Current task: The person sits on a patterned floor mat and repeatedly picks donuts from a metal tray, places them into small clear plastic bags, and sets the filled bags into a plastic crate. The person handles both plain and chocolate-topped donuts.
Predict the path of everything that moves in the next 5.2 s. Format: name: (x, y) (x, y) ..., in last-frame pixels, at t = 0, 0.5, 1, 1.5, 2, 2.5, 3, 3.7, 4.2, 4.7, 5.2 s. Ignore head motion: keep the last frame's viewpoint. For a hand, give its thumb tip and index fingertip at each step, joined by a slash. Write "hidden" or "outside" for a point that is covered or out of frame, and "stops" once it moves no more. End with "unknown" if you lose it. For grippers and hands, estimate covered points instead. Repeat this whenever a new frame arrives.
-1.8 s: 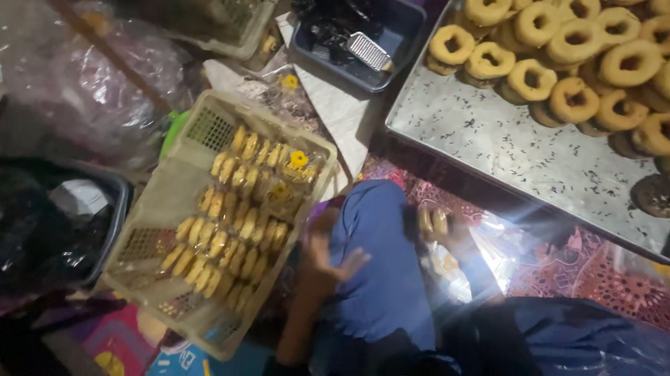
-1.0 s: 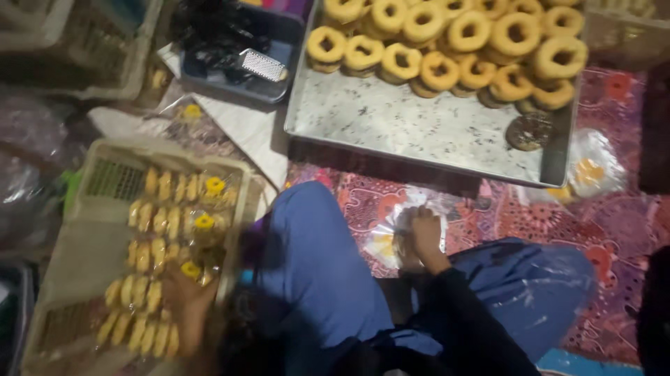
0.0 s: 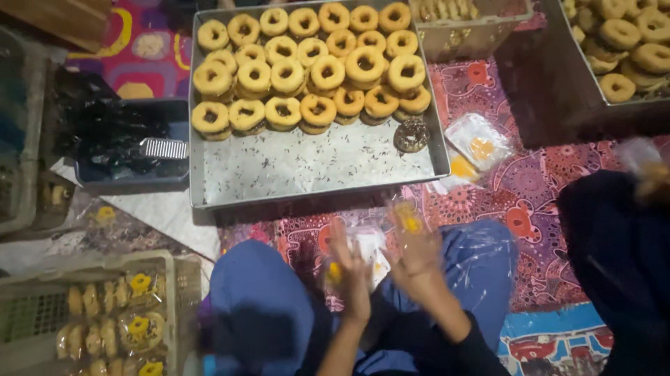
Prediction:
dark chocolate sprinkle donut: (410, 136) (414, 127) (352, 254) (338, 230) (326, 253) (331, 256) (349, 261) (380, 270) (307, 258) (309, 221) (314, 227)
clear bag with yellow logo: (337, 272) (295, 247) (313, 237) (308, 226) (308, 258) (328, 262) (347, 282) (379, 266) (308, 260) (309, 222) (314, 227)
left hand: (360, 258)/(343, 230) (273, 243)/(280, 234) (294, 230)/(302, 216) (298, 223)/(276, 194) (341, 267)/(335, 233) (331, 263)/(336, 233) (320, 266)/(350, 243) (356, 291)/(354, 288) (296, 256)/(293, 253) (298, 231)/(292, 227) (331, 260)/(325, 244)
right hand: (373, 260)/(380, 223) (404, 125)/(428, 106) (362, 276)/(396, 228) (351, 252)/(392, 215) (351, 262)/(374, 202) (347, 261)/(356, 232) (370, 290)/(347, 260) (392, 295)/(385, 290) (336, 273)/(335, 257) (348, 244)/(348, 235) (339, 255)/(340, 244)

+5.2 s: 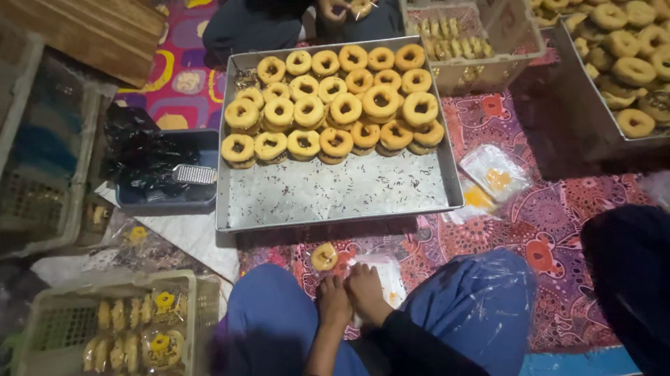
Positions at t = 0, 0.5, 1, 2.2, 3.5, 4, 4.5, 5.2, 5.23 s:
golden donut with chocolate topping: (420, 108) (420, 108) (420, 108) (391, 291) (411, 304) (340, 327) (310, 324) (331, 256) (332, 256)
clear bag with yellow logo: hidden (373, 276) (404, 270) (342, 272) (400, 302) (335, 326) (310, 324) (331, 257) (332, 257)
left hand: (345, 293)/(340, 276) (359, 296)/(346, 286) (417, 291)/(420, 277) (321, 263)/(333, 254) (415, 328)/(409, 323) (328, 313)/(330, 314) (295, 324)/(290, 327) (343, 270)/(330, 259) (353, 273)/(341, 264)
right hand: (353, 287)/(354, 277) (357, 290)/(361, 282) (403, 292)/(399, 270) (385, 303)/(427, 251) (431, 326)/(427, 306) (470, 281)/(464, 266) (337, 313)/(336, 324) (370, 290)/(369, 286) (372, 294)/(370, 287)

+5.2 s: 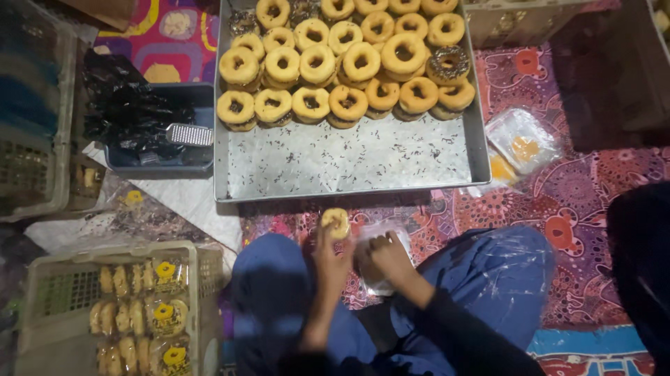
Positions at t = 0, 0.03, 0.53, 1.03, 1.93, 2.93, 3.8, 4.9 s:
chocolate sprinkle donut: (449, 64) (449, 64) (449, 64) (454, 73) (384, 292) (368, 318) (328, 234) (338, 222)
clear bag with yellow logo: (381, 251) (381, 251) (355, 239) (308, 243) (379, 292) (366, 320) (328, 236) (338, 223)
clear bag with yellow logo: hidden hidden hidden hidden hidden hidden (381, 251) (297, 233)
left hand: (348, 240)/(334, 227) (359, 243)/(346, 232) (337, 229)/(345, 223) (304, 233)/(311, 225) (382, 281)/(363, 259) (353, 330)/(352, 327) (314, 250)/(309, 256) (289, 225)/(295, 223)
right hand: (375, 258)/(373, 253) (377, 262)/(375, 255) (379, 263)/(369, 232) (451, 98)/(484, 52) (406, 306)/(410, 274) (495, 263)/(489, 251) (369, 251)/(370, 245) (389, 136)/(400, 124)

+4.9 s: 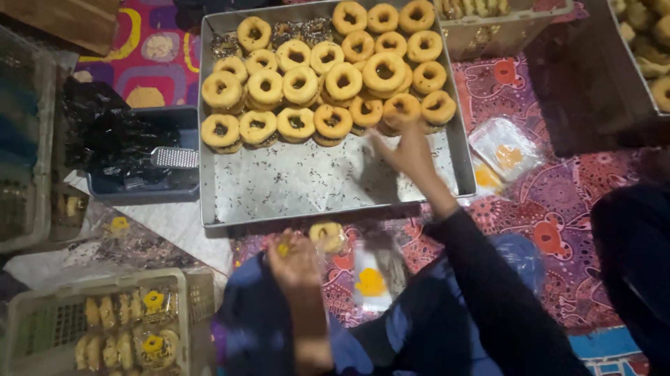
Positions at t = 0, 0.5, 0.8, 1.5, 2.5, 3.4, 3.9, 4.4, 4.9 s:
browned donut with chocolate topping: (402, 110) (414, 167) (371, 304) (349, 305) (428, 370) (344, 304) (303, 272) (337, 234) (337, 247)
clear bag with yellow logo: (287, 251) (299, 252) (328, 272) (343, 309) outside (343, 309) (304, 271) (339, 235) (338, 250)
left hand: (278, 242)/(284, 241) (278, 249)/(293, 240) (309, 262)/(321, 251) (309, 287)/(316, 250) (388, 335)/(380, 332) (313, 287)/(310, 282) (296, 250)/(291, 251) (328, 242)/(314, 230) (391, 280)/(375, 261)
right hand: (373, 151)/(383, 139) (402, 177)/(428, 141) (374, 327)/(414, 267) (364, 335)/(374, 289) (430, 340)/(417, 313) (368, 315)/(355, 280) (364, 260)/(367, 257) (373, 254)/(377, 249) (390, 281)/(389, 278)

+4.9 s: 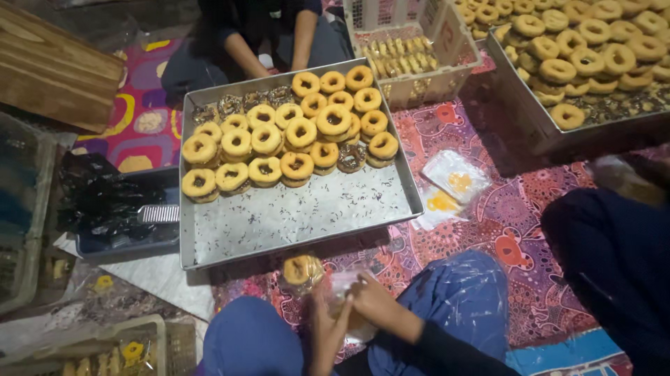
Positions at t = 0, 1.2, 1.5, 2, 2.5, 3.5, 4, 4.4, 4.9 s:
large golden donut with chocolate topping: (333, 120) (333, 231) (327, 293) (334, 315) (370, 356) (329, 355) (309, 355) (327, 334) (334, 346)
clear bag with yellow logo: (343, 296) (285, 265) (320, 293) (323, 306) (370, 356) (338, 356) (309, 355) (328, 334) (334, 346)
left hand: (349, 297)/(335, 282) (260, 266)/(269, 253) (297, 294)/(301, 262) (309, 299)/(318, 274) (343, 340)/(334, 337) (334, 347)/(332, 340) (310, 371)/(303, 364) (332, 359)/(328, 354) (331, 367)/(334, 361)
right hand: (354, 304)/(353, 301) (337, 244)/(366, 180) (344, 315)/(361, 261) (351, 328)/(362, 290) (373, 324)/(357, 303) (356, 354)/(344, 338) (442, 258)/(441, 253) (357, 362)/(339, 345) (379, 370)/(366, 355)

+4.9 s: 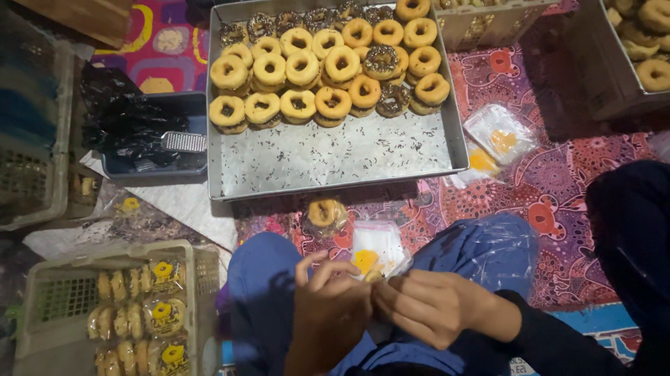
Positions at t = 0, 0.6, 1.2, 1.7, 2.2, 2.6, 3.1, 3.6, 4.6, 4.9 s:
golden donut with chocolate topping: hidden hidden hidden hidden (292, 238) (292, 238) (309, 226) (319, 226) hidden hidden
clear bag with yellow logo: hidden hidden hidden hidden (292, 238) (292, 238) (309, 226) (319, 226) hidden hidden
chocolate sprinkle donut: hidden hidden hidden hidden (297, 224) (297, 224) (314, 216) (326, 220) hidden hidden
clear bag with yellow logo: hidden hidden hidden hidden (297, 224) (297, 224) (314, 216) (326, 220) hidden hidden
browned donut with chocolate topping: (323, 213) (323, 213) (323, 213) (278, 272) (217, 351) outside outside outside hidden hidden
clear bag with yellow logo: (323, 215) (323, 215) (323, 215) (279, 272) (217, 351) outside outside outside hidden hidden
large golden donut with chocolate topping: (373, 277) (306, 258) (340, 231) (331, 217) (266, 314) outside outside outside outside hidden
clear bag with yellow logo: (373, 277) (306, 258) (340, 231) (331, 217) (266, 314) outside outside outside outside hidden
left hand: (369, 295)/(373, 290) (288, 252)/(287, 249) (312, 228)/(302, 219) (319, 210)/(307, 201) (210, 356)/(212, 336) outside outside (239, 339)/(189, 338) outside (177, 354)/(164, 335)
right hand: (415, 303)/(405, 288) (334, 251)/(333, 244) (335, 223)/(343, 209) (330, 207)/(339, 199) (234, 362)/(206, 346) (271, 351)/(252, 334) (319, 236)/(310, 207) (322, 241)/(319, 207) (329, 248)/(323, 237) (365, 242)/(366, 232)

